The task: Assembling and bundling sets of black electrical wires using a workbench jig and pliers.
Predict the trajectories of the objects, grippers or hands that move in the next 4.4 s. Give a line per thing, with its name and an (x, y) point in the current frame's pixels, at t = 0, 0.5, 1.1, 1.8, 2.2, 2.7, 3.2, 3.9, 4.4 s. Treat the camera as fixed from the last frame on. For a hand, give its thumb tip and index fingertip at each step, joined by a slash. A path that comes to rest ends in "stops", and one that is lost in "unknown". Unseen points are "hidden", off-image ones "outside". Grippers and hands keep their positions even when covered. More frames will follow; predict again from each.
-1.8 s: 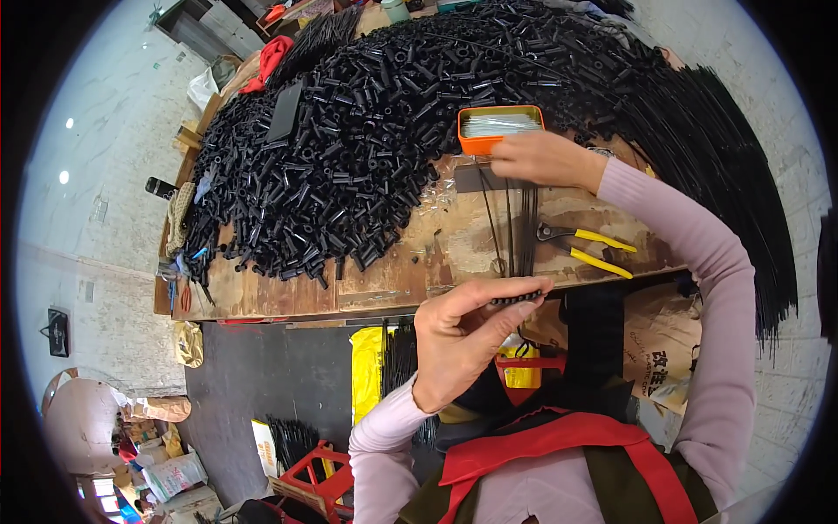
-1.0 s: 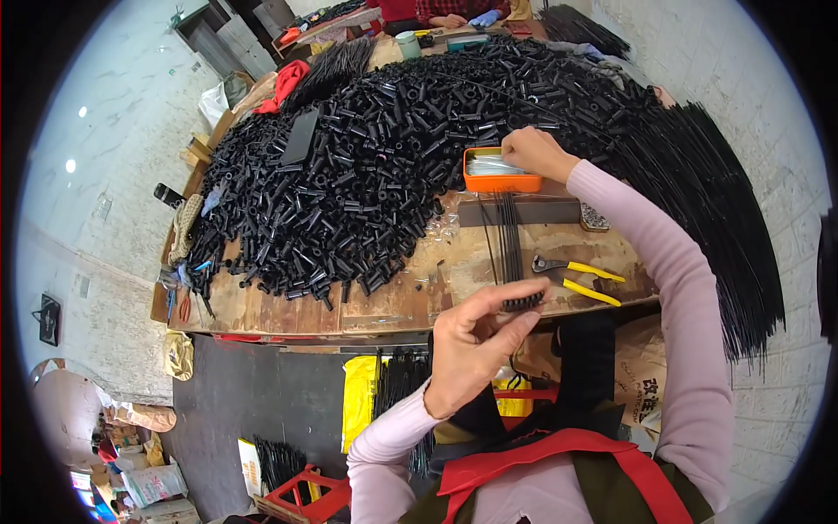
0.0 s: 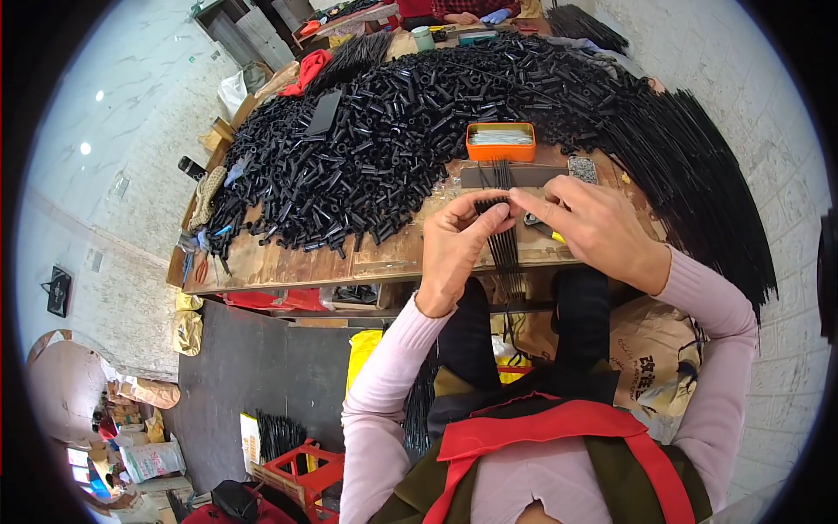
bundle of thin black rods: (503, 242) (504, 245) (501, 250) (510, 208) (508, 207) (507, 208) (506, 206) hidden hidden
thin silver wire: (511, 199) (516, 204) (512, 204) (536, 282) (527, 275) (528, 274) (521, 280) hidden hidden
left hand: (504, 208)/(509, 194) (506, 216)/(509, 199) (508, 221)/(512, 202) (513, 284)/(533, 238) stops
right hand: (556, 221)/(522, 193) (550, 216)/(529, 199) (553, 217)/(534, 199) (506, 138)/(506, 136) (509, 129)/(510, 129) (535, 165)/(531, 160) (540, 171)/(523, 159) (542, 172)/(527, 163) (536, 164)/(529, 159)

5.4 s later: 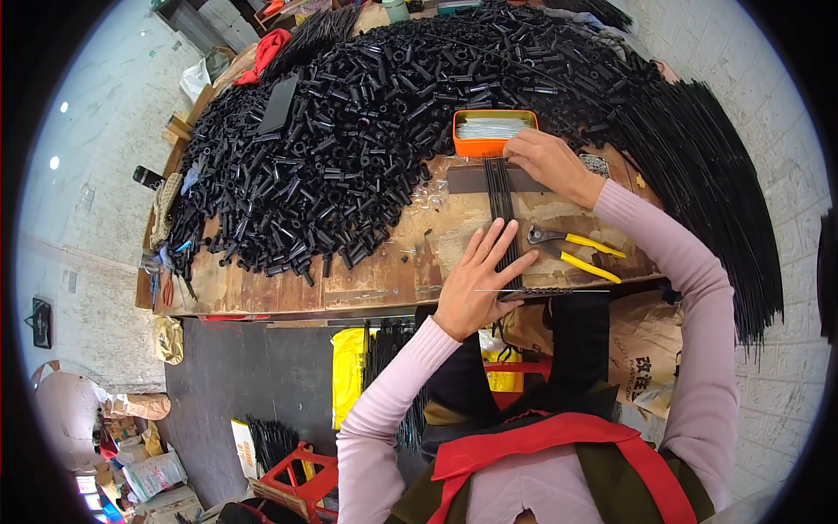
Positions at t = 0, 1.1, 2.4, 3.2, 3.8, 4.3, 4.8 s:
bundle of thin black rods: (501, 216) (507, 228) (507, 299) (507, 299) (542, 196) (508, 209) (615, 317)
thin silver wire: (534, 291) hidden (503, 429) (507, 416) (530, 274) (514, 2) (589, 413)
left hand: (519, 305)/(540, 251) (501, 301)/(535, 262) (488, 299)/(531, 266) (487, 302)/(534, 264) (504, 193)/(520, 181) (525, 293)/(523, 299) (549, 319)/(567, 281)
right hand: (518, 160)/(513, 153) (505, 125)/(508, 122) (517, 167)/(511, 162) (524, 160)/(512, 148) (530, 275)/(515, 276) (616, 140)/(615, 96) (636, 180)/(607, 216)

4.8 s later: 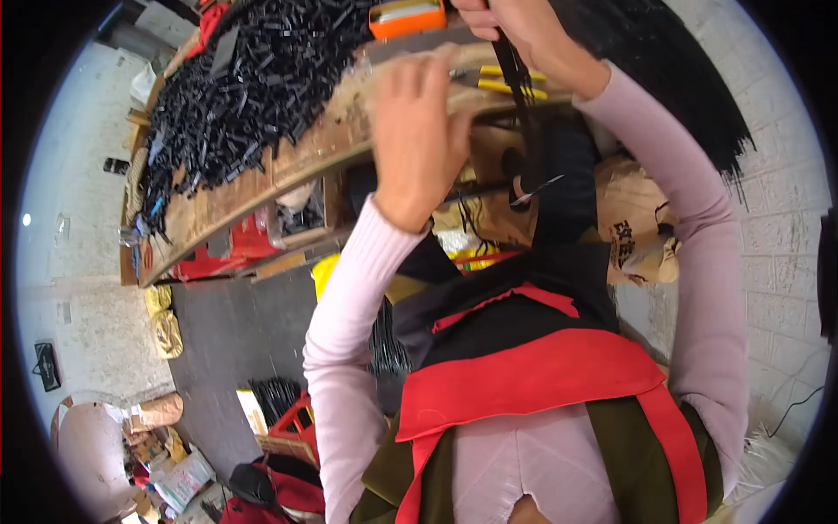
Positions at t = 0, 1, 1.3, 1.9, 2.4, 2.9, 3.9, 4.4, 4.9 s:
bundle of thin black rods: (513, 72) (457, 154) (455, 153) (452, 152) (450, 148) (484, 255) (470, 234) stops
thin silver wire: (537, 190) (482, 243) (481, 243) (478, 243) hidden hidden (447, 164) stops
short black plastic cap: hidden hidden hidden hidden (388, 98) (391, 120) (399, 177) (406, 175) (405, 171)
long black plastic sleeve: hidden hidden hidden hidden (385, 105) (493, 130) (382, 201) stops
left hand: (460, 103)/(455, 54) (395, 155)/(396, 145) (271, 72)/(270, 69) (346, 57)/(341, 36) (395, 106)/(388, 94) (514, 126)/(525, 106) (395, 183)/(405, 178) (402, 180)/(410, 171) (404, 180)/(405, 169)
right hand: outside (451, 157)/(449, 156) (450, 163)/(447, 161) (447, 161)/(442, 158) (444, 161)/(438, 157) (456, 193)/(451, 190) (447, 216)/(446, 215) stops

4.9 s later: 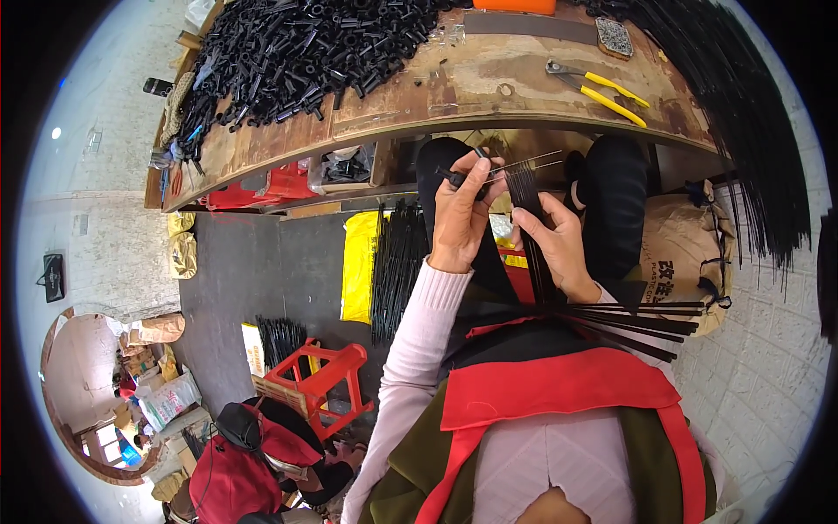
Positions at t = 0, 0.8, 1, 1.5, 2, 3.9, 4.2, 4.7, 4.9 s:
thin silver wire: (528, 160) (525, 159) (526, 158) (526, 160) (524, 165) (514, 171) (522, 167) (518, 176) (516, 177)
short black plastic cap: (482, 156) (482, 155) (485, 156) (491, 160) (497, 164) (498, 163) (500, 163) (499, 172) (497, 172)
long black plastic sleeve: (452, 178) (451, 180) (452, 181) (454, 181) (455, 192) (460, 189) (468, 189) (465, 194) (465, 196)
left hand: (480, 165)/(482, 152) (480, 165)/(481, 149) (480, 166)/(486, 157) (485, 169)/(492, 159) (495, 183)/(495, 163) (497, 181)/(500, 158) (494, 185)/(509, 178) (494, 192)/(507, 186) (493, 194)/(511, 189)

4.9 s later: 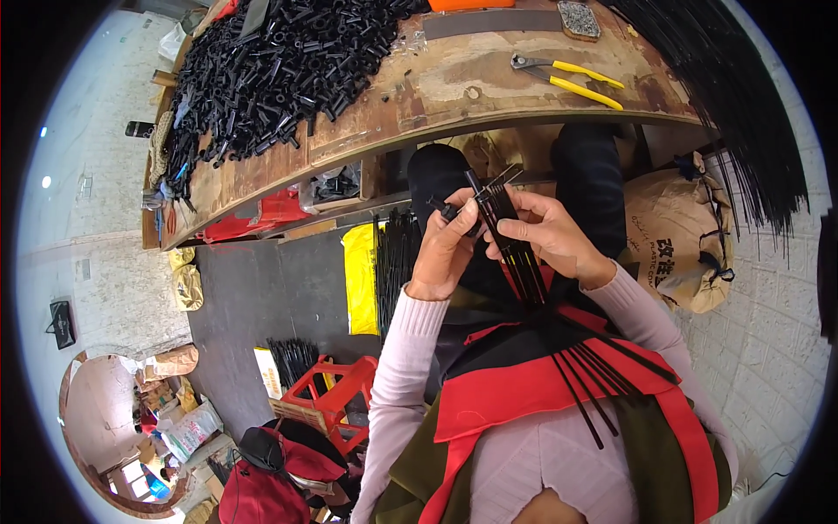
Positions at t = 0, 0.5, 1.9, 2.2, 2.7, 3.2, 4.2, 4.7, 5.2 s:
bundle of thin black rods: (517, 249) (517, 248) (515, 244) (515, 243) (518, 243) (514, 249) (510, 245) (506, 244) (496, 247)
long black plastic sleeve: (444, 208) (432, 140) (461, 142) (464, 144) (466, 152) (461, 163) (453, 162) (454, 162) (434, 167)
left hand: (471, 204)/(490, 194) (453, 133)/(477, 115) (468, 157)/(461, 140) (465, 157)/(466, 139) (471, 171)/(464, 143) (476, 199)/(434, 146) (464, 197)/(463, 164) (461, 198)/(463, 165) (451, 208)/(445, 178)
right hand: (502, 223)/(488, 215) (502, 224)/(487, 212) (502, 219)/(486, 204) (502, 216)/(485, 202) (505, 216)/(488, 202) (500, 221)/(483, 207) (496, 218)/(479, 210) (493, 219)/(474, 209) (483, 219)/(465, 201)

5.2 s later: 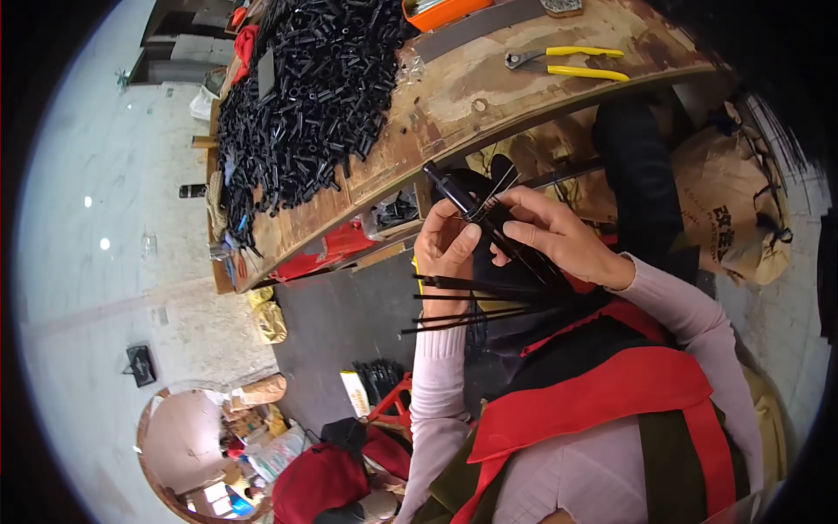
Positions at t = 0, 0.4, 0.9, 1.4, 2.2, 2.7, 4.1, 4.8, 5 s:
bundle of thin black rods: (526, 255) (508, 245) (502, 236) (503, 240) (504, 244) (505, 247) (500, 219) (501, 220) (505, 226)
thin silver wire: (499, 185) (497, 174) (484, 175) (487, 175) (480, 176) (486, 188) (493, 153) (489, 158) (495, 164)
thin silver wire: (505, 189) (503, 179) (490, 178) (493, 179) (485, 179) (492, 191) hidden hidden hidden
long black plastic sleeve: (452, 190) (445, 182) (435, 184) (440, 180) (437, 186) (441, 187) (457, 135) (450, 138) (457, 147)
left hand: (474, 226)/(466, 197) (471, 217)/(464, 184) (461, 220)/(455, 182) (460, 214)/(461, 180) (462, 222)/(462, 181) (468, 228)/(464, 183) (490, 180)/(477, 166) (498, 176)/(483, 167) (501, 183)/(492, 173)
right hand: (508, 230)/(490, 216) (504, 220)/(499, 212) (497, 215)/(492, 214) (498, 223)/(494, 221) (496, 217)/(490, 216) (500, 222)/(494, 220) (505, 188)/(499, 177) (508, 192)/(501, 178) (512, 194)/(505, 180)

